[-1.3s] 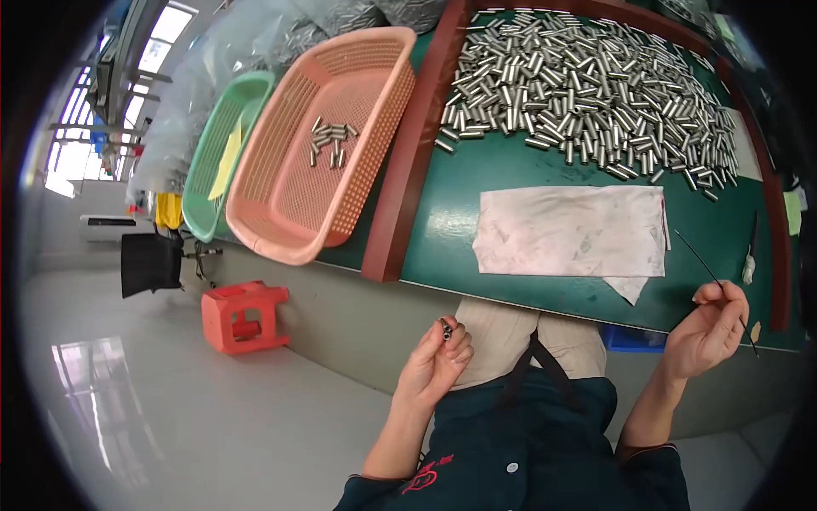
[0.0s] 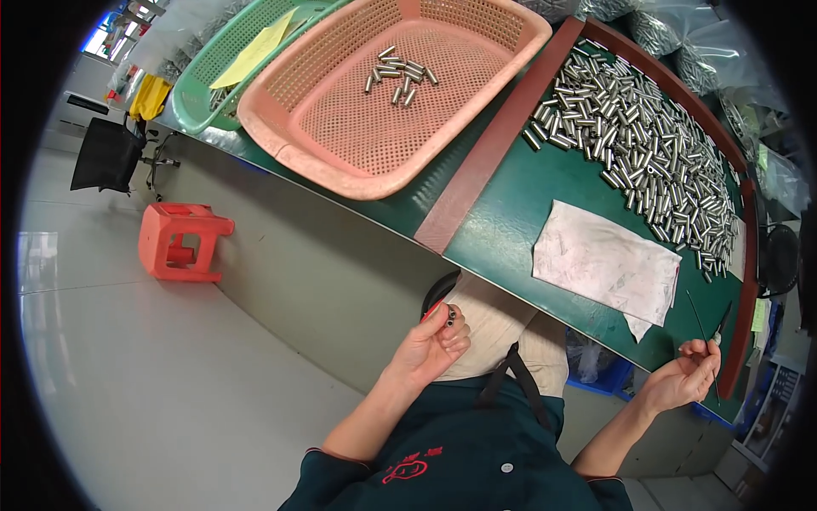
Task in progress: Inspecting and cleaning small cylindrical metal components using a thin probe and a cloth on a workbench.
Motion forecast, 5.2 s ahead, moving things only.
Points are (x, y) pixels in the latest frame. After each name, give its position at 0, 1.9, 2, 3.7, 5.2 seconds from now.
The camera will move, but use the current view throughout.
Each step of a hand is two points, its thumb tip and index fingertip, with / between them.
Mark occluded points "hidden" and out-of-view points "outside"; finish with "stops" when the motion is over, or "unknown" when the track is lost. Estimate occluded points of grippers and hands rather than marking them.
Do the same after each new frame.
thin black metal probe: (706, 346) (707, 345) (707, 344) (686, 358) (685, 361)
handful of small metal cylinders: (451, 317) (462, 328) (462, 329) hidden hidden
left hand: (436, 303)/(451, 316) (472, 332)/(472, 330) (473, 332)/(473, 330) (586, 181)/(592, 177) (586, 178)/(580, 170)
right hand: (714, 362)/(708, 339) (713, 361)/(708, 338) (713, 360)/(708, 337) (689, 365)/(682, 351) (687, 363)/(679, 352)

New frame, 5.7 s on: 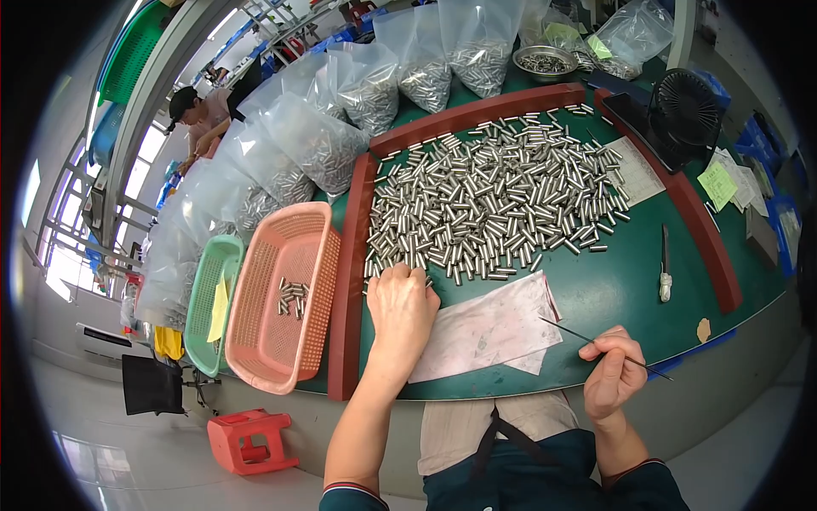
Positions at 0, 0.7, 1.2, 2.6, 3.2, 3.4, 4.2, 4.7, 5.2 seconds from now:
thin black metal probe: (608, 347) (606, 348) (606, 348) (526, 290) (525, 293) (524, 293) (525, 293) (523, 294) (510, 288)
handful of small metal cylinders: hidden hidden (432, 293) (462, 261) (463, 264) (466, 263) (456, 262) (460, 264) (466, 267)
left hand: (420, 291)/(414, 283) (413, 289)/(411, 290) (423, 300)/(425, 287) (457, 263)/(457, 254) (456, 264)/(459, 257) (462, 267)/(459, 259) (451, 264)/(449, 257) (457, 266)/(455, 259) (466, 269)/(460, 263)
right hand: (609, 348)/(594, 344) (606, 347)/(593, 342) (606, 347)/(593, 341) (498, 284)/(500, 280) (499, 286)/(500, 282) (496, 288)/(495, 282) (503, 287)/(499, 280) (497, 289)/(497, 282) (494, 282)/(494, 279)

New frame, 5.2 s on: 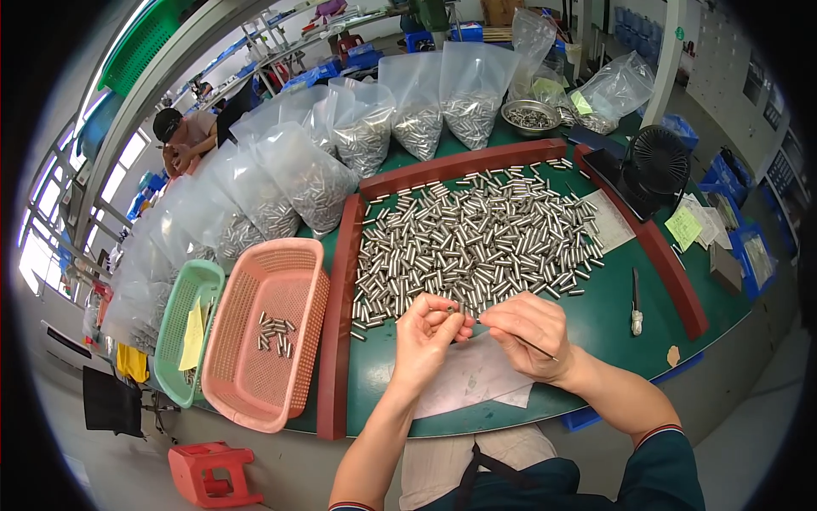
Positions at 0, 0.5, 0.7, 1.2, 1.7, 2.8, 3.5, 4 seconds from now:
thin black metal probe: (504, 331) (520, 340) (518, 339) (496, 349) (528, 346) (525, 339) (517, 335) (516, 333)
handful of small metal cylinders: (456, 312) (453, 312) (452, 313) (457, 311) (441, 300) hidden (442, 366) (429, 373)
left hand: (456, 314)/(450, 308) (454, 314)/(442, 307) (455, 314)/(441, 309) (458, 313)/(445, 309) (436, 303)/(425, 302) (426, 385)/(431, 376) (435, 376)/(439, 365) (428, 378)/(427, 370)
right hand: (490, 326)/(490, 323) (491, 336)/(493, 332) (491, 335)/(493, 332) (477, 349)/(476, 337) (503, 338)/(502, 332) (493, 333)/(496, 332) (492, 333)/(498, 329) (495, 326)/(495, 325)

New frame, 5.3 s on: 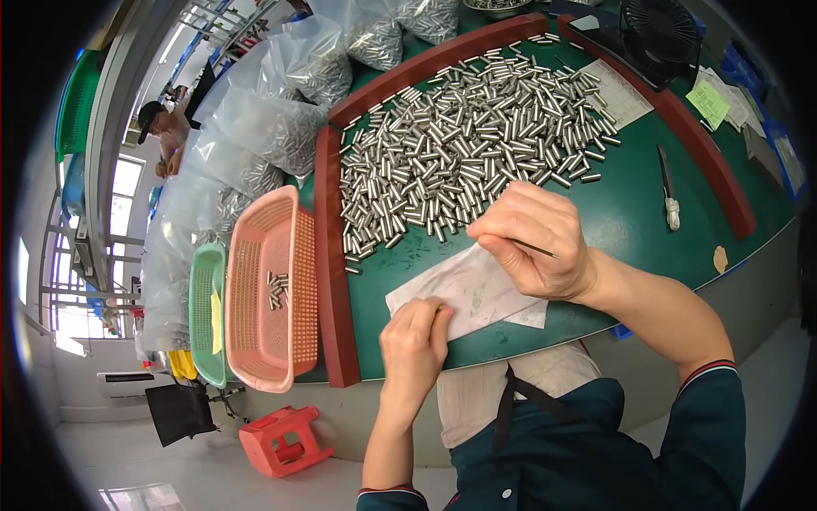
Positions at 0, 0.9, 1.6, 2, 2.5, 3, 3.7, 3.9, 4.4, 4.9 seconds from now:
thin black metal probe: (503, 238) (497, 252) (495, 314) (491, 313) (496, 308) (496, 300) (495, 297) (493, 297) (494, 287) (495, 284)
handful of small metal cylinders: (440, 307) (434, 300) (445, 290) (450, 288) (447, 288) (446, 289) (445, 292) stops
left hand: (447, 308)/(439, 306) (445, 305)/(443, 299) (457, 294)/(450, 296) (460, 296)/(450, 298) (459, 294)/(447, 299) (458, 293)/(450, 292) (456, 298)/(452, 293) stops
right hand: (474, 237)/(475, 234) (476, 255)/(479, 254) (478, 329)/(480, 319) (475, 328)/(476, 318) (476, 321)/(479, 312) (476, 313)/(480, 307) (474, 310)/(478, 304) (475, 309)/(482, 305) (474, 295)/(479, 294) (476, 292)/(481, 294)

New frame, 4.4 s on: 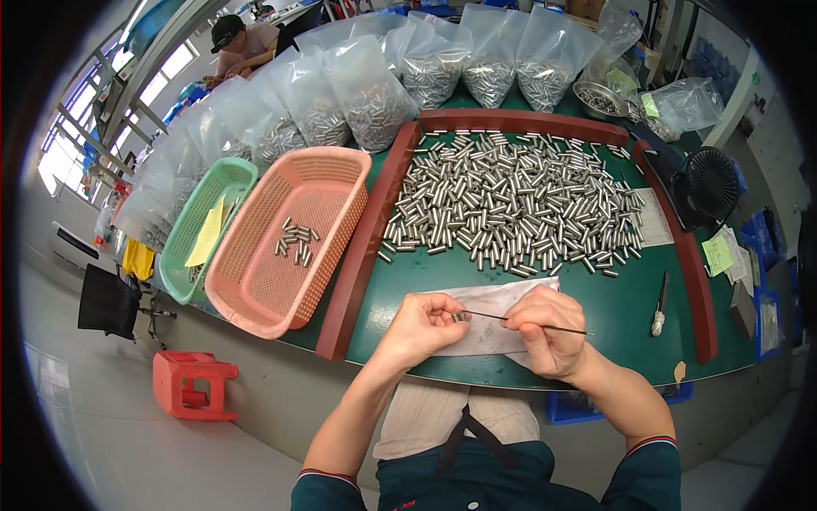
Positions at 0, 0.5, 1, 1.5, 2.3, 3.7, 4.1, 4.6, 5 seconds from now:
thin black metal probe: (525, 323) (528, 321) (529, 318) (531, 310) (535, 307) (522, 332) (528, 332) (522, 338) (518, 349)
right hand: (507, 323)/(509, 325) (511, 322)/(511, 325) (513, 318)/(513, 321) (520, 308)/(516, 317) (524, 306)/(521, 317) (500, 335)/(505, 334) (508, 331)/(511, 332) (499, 338)/(503, 336) (493, 354)/(500, 346)

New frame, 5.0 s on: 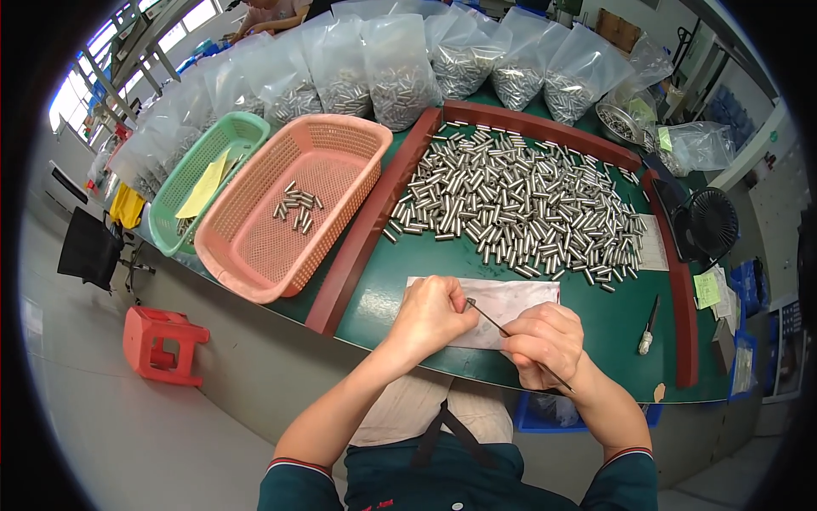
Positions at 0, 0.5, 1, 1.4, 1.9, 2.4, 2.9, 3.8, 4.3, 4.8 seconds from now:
thin black metal probe: (521, 346) (517, 349) (534, 340) (549, 328) (544, 327) (524, 334) (519, 339) stops
handful of small metal cylinders: (468, 304) (469, 306) (468, 312) (449, 312) (453, 329) stops
left hand: (469, 313)/(448, 315) (472, 312)/(451, 314) (468, 313)/(454, 315) (446, 321)/(430, 319) (455, 339)/(441, 331) (449, 338)/(444, 332) stops
right hand: (495, 349)/(504, 341) (494, 349)/(500, 342) (518, 343)/(520, 339) (535, 324)/(535, 324) (524, 321)/(528, 326) (502, 330)/(511, 333) (496, 336)/(505, 337) stops

